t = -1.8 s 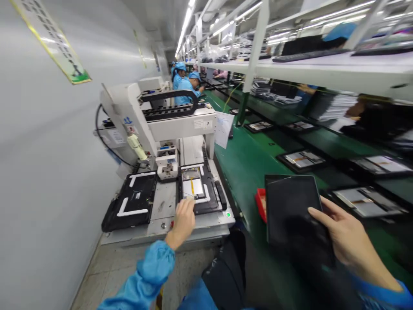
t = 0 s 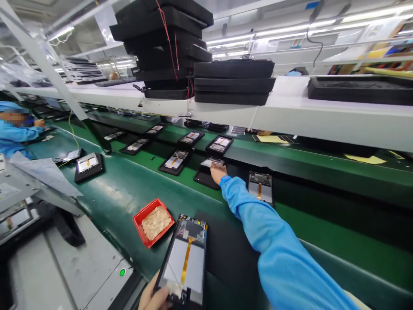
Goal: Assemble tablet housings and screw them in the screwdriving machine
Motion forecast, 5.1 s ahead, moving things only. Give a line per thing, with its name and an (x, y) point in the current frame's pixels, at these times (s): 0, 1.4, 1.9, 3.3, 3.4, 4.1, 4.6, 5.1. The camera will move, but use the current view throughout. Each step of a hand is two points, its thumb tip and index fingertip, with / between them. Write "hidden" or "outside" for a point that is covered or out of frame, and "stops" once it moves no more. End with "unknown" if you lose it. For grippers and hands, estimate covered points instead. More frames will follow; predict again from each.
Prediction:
open tablet with orange ribbon cable: (212, 165) (211, 256) (207, 267) (207, 267) (207, 267) (207, 267) (211, 260) (213, 255)
small black component with wire: hidden (175, 303) (195, 290) (195, 299) (196, 298) (225, 289) (221, 287) (226, 284)
left hand: (169, 274)/(171, 256) (181, 284)/(186, 277) (187, 289)/(192, 284) (187, 307)/outside (177, 290)/(181, 295) (150, 231)/(150, 234) outside/(211, 296) outside/(218, 294)
right hand: (209, 169)/(212, 164) outside/(208, 293) (196, 296)/(198, 290) outside outside/(203, 309) (233, 304)/(224, 299) (230, 303)/(218, 298) (237, 301)/(221, 287)

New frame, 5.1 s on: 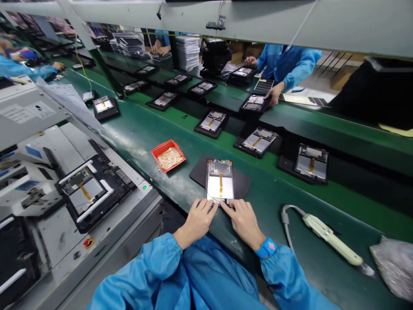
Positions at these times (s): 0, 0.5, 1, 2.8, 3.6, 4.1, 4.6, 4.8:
open tablet with orange ribbon cable: (83, 189) (83, 189) (83, 189) (160, 149) (199, 167) (223, 178) (210, 199) (209, 191)
open tablet with orange ribbon cable: (220, 181) (221, 182) (69, 217) (40, 134) stops
open tablet with orange ribbon cable: (212, 122) (212, 122) (212, 122) (212, 122) (212, 122) (212, 122) (242, 130) (244, 131)
small black component with wire: (226, 201) (225, 202) (131, 229) hidden hidden hidden hidden hidden
left hand: (211, 215)/(220, 205) (212, 202)/(210, 203) (106, 238)/(112, 237) (105, 211)/(113, 205) (131, 203)/(136, 192) (156, 198)/(160, 192) (204, 215)/(204, 203) (198, 204)/(199, 194)
right hand: (233, 211)/(222, 203) (247, 206)/(238, 200) (170, 175)/(165, 175) (154, 135)/(156, 123) unknown

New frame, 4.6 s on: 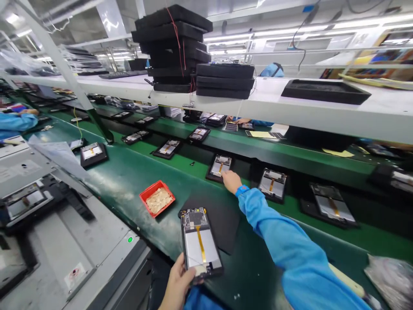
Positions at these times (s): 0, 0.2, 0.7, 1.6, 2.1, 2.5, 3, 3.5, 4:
open tablet with orange ribbon cable: (200, 243) (198, 233) (208, 202) (229, 172) stops
open tablet with orange ribbon cable: (221, 166) (223, 166) (226, 165) (234, 181) (209, 221) stops
small black component with wire: hidden hidden hidden hidden hidden (166, 234) (198, 243) (201, 244) (203, 246)
left hand: (196, 264)/(195, 249) (188, 252)/(189, 238) (197, 217)/(198, 213) (213, 195)/(212, 185) (169, 247)/(172, 233) (164, 237)/(168, 237) (196, 242)/(196, 244) (196, 250)/(202, 250) (194, 247)/(197, 250)
right hand: (223, 179)/(223, 177) (222, 178)/(223, 172) (226, 176)/(224, 168) (258, 194)/(245, 183) (233, 239)/(217, 228) (226, 239)/(218, 232) (196, 248)/(199, 253) (199, 250)/(201, 257) (202, 252)/(206, 258)

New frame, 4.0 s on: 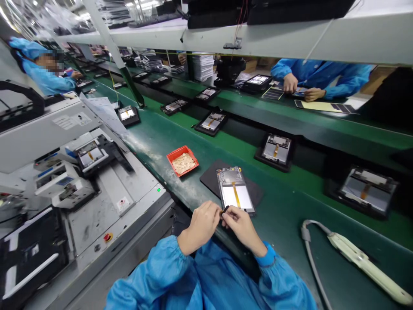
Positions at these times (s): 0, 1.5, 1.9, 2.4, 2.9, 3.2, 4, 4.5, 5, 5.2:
open tablet with orange ribbon cable: (90, 154) (90, 154) (90, 154) (90, 154) (90, 154) (57, 193) (77, 161) (131, 152) (198, 175) (221, 183)
open tablet with orange ribbon cable: (235, 190) (234, 190) (234, 190) (235, 192) (176, 197) (55, 239) (48, 204) (78, 188) (84, 184) (84, 184)
small black component with wire: (225, 209) (243, 212) (244, 212) (243, 213) (188, 222) (105, 248) hidden hidden hidden hidden
left hand: (215, 208)/(218, 211) (223, 221)/(233, 217) (232, 227)/(242, 218) (225, 217)/(227, 215) (167, 218)/(172, 222) (76, 267)/(88, 266) (75, 217)/(84, 221) (97, 204)/(100, 198) (157, 204)/(161, 193) (157, 200)/(164, 191)
right hand: (222, 214)/(226, 220) (248, 219)/(240, 219) (254, 222)/(243, 216) (262, 219)/(254, 213) (214, 195)/(211, 195) (115, 187)/(111, 184) (105, 159)/(104, 155) (148, 140)/(150, 129) unknown

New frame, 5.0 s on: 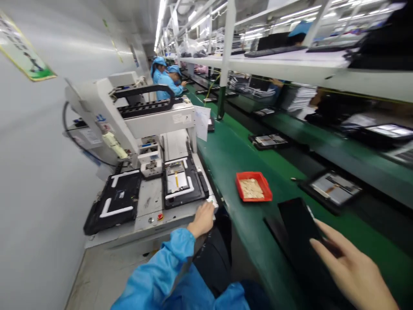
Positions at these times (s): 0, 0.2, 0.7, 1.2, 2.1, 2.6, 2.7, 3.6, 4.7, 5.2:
open tablet with orange ribbon cable: (295, 228) (332, 261) (332, 287) (366, 283) outside stops
open tablet with orange ribbon cable: (333, 188) (333, 188) (362, 196) (367, 198) (412, 281) (317, 262) stops
small black component with wire: hidden hidden hidden hidden hidden (277, 265) (281, 270) (293, 275) (291, 274) (288, 272)
left hand: (207, 218)/(213, 209) (209, 215)/(216, 209) (294, 303)/(281, 269) (286, 265)/(273, 241) (333, 253)/(324, 255) (288, 253)/(292, 259) (293, 258)/(297, 263) (286, 275)/(289, 285) (284, 270)/(286, 281) (284, 269)/(285, 277)

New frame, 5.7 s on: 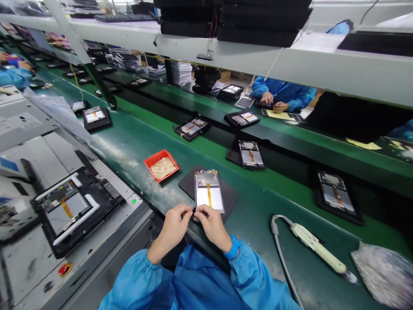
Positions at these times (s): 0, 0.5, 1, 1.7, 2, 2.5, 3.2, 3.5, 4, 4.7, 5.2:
open tablet with orange ribbon cable: (65, 207) (65, 207) (65, 207) (65, 207) (65, 207) (65, 207) (65, 207) (65, 207) (53, 201) (62, 175) (123, 154)
open tablet with orange ribbon cable: (208, 190) (208, 190) (208, 190) (208, 190) (208, 191) (208, 191) (209, 192) (194, 198) outside (18, 220) (45, 204)
small black component with wire: (194, 210) (196, 209) (217, 201) (213, 211) (213, 212) (214, 212) (214, 212) (198, 222) (28, 296) hidden hidden
left hand: (191, 212)/(194, 215) (192, 210)/(196, 214) (160, 171)/(160, 172) (169, 195)/(175, 194) (198, 224)/(208, 216) (203, 227)/(208, 216) (202, 216)/(201, 216) (180, 221)/(182, 222) outside (18, 241)/(30, 243) (46, 231)/(54, 220)
right hand: (196, 212)/(195, 215) (196, 211)/(196, 214) (217, 204)/(219, 205) (217, 218)/(212, 217) (217, 219)/(211, 217) (223, 221)/(213, 216) (234, 216)/(226, 208) (231, 202)/(226, 197) (44, 207)/(39, 198) (65, 170)/(65, 165) (119, 144)/(122, 131)

